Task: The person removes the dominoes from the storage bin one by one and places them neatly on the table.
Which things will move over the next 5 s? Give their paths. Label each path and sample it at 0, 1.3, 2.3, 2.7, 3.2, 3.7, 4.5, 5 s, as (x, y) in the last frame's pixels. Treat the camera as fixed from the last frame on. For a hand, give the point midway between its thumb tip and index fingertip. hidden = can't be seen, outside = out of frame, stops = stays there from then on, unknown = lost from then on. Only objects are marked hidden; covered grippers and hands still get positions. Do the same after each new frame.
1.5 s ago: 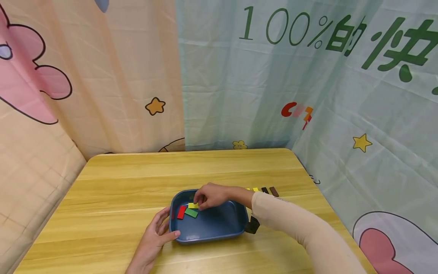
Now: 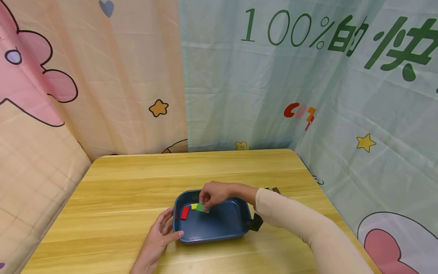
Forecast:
green domino: (202, 208) (255, 203) (265, 227) stops
right hand: (201, 211) (255, 204) (264, 229) (264, 228) (265, 216) (249, 205) (216, 200) (200, 206)

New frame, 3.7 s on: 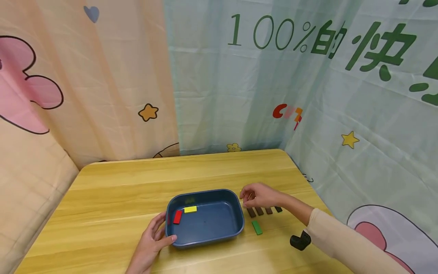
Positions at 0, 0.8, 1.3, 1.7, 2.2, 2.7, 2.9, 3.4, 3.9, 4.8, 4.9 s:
yellow domino: (190, 209) (190, 209) (190, 209) (188, 209) (188, 212) (189, 214) (191, 214) (199, 213) (216, 205) (239, 201) (241, 201)
right hand: (241, 205) (208, 202) (192, 209) (187, 212) (186, 216) (187, 215) (187, 215) (196, 213) (213, 206) (240, 201) (242, 202)

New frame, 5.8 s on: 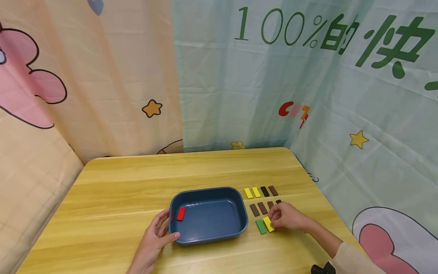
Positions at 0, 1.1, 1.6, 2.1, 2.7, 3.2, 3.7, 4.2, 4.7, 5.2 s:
right hand: (269, 225) (272, 224) (271, 215) (253, 202) (228, 200) (203, 203) (190, 209) (180, 218) (180, 221) (177, 221)

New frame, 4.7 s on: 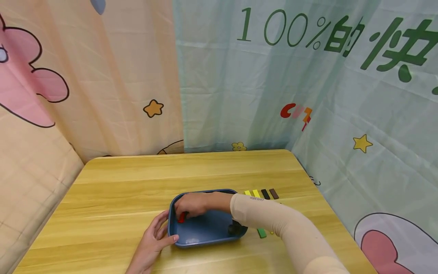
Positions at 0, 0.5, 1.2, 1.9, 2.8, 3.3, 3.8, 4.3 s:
red domino: (182, 218) (180, 219) (188, 213) (196, 209) (217, 205) (236, 201) (256, 205) (275, 217)
right hand: (180, 223) (176, 223) (187, 215) (194, 209) (215, 205) (235, 202) (256, 205) (273, 217)

